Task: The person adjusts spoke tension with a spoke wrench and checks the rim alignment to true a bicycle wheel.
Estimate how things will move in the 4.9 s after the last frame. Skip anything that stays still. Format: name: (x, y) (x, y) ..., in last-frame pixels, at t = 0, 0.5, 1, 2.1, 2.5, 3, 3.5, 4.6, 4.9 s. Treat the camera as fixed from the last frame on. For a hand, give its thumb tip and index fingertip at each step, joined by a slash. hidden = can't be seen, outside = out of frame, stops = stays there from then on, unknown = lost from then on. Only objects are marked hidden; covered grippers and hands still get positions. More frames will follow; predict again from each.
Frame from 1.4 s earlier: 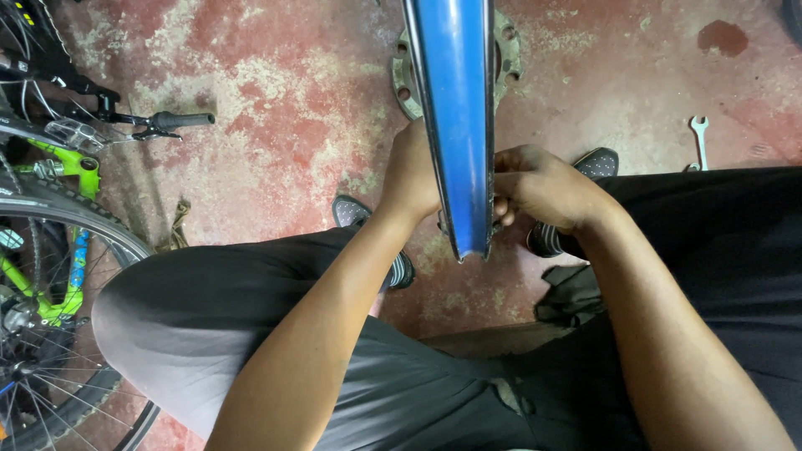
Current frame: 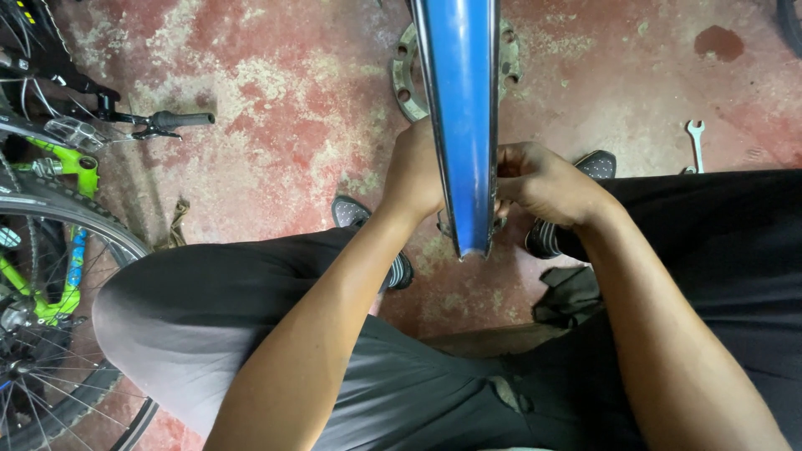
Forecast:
bicycle wheel with blue rim tape: (464, 125) (462, 125) (455, 124) (468, 121) (484, 118) (469, 118) (467, 121) (484, 121) (487, 120)
left hand: (479, 136)/(481, 146) (476, 135)/(479, 148) (477, 134)/(482, 150) (480, 125)/(485, 147) (475, 128)/(482, 144) (468, 137)/(475, 145) (470, 138)/(475, 144) (478, 140)/(474, 140) (470, 140)/(469, 131)
right hand: (480, 188)/(478, 193) (483, 189)/(479, 192) (481, 198)/(475, 204) (482, 203)/(476, 195) (478, 202)/(480, 194) (486, 202)/(482, 196) (479, 206)/(478, 197) (488, 202)/(481, 194) (488, 206)/(483, 195)

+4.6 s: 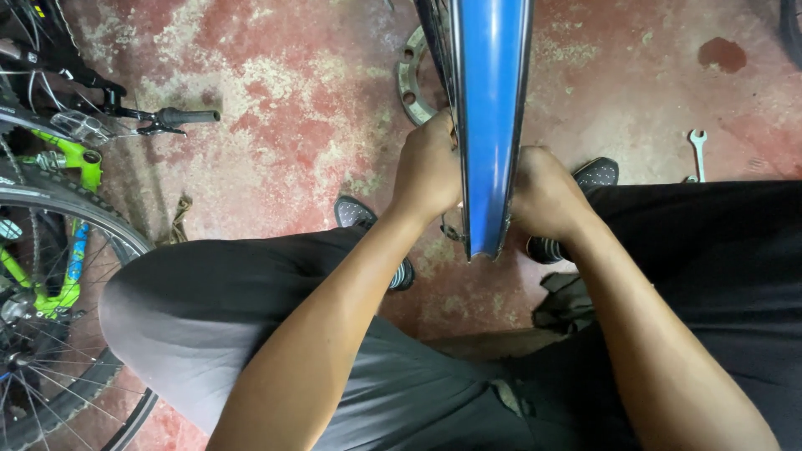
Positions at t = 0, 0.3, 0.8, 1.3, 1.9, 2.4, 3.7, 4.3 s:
small metal spoke wrench: hidden hidden hidden hidden (520, 139) (521, 147) (522, 163) (535, 173)
left hand: (483, 143)/(478, 144) (475, 142)/(474, 134) (471, 140)/(473, 143) (470, 141)/(468, 130) (444, 90)/(446, 161) (445, 108)/(461, 132) (402, 58)/(434, 92) (406, 58)/(436, 90)
right hand: (490, 205)/(484, 197) (490, 209)/(486, 198) (486, 204)/(486, 193) (487, 201)/(480, 191) (507, 149)/(511, 141) (497, 167)/(503, 136) (518, 129)/(516, 154) (535, 182)/(528, 179)

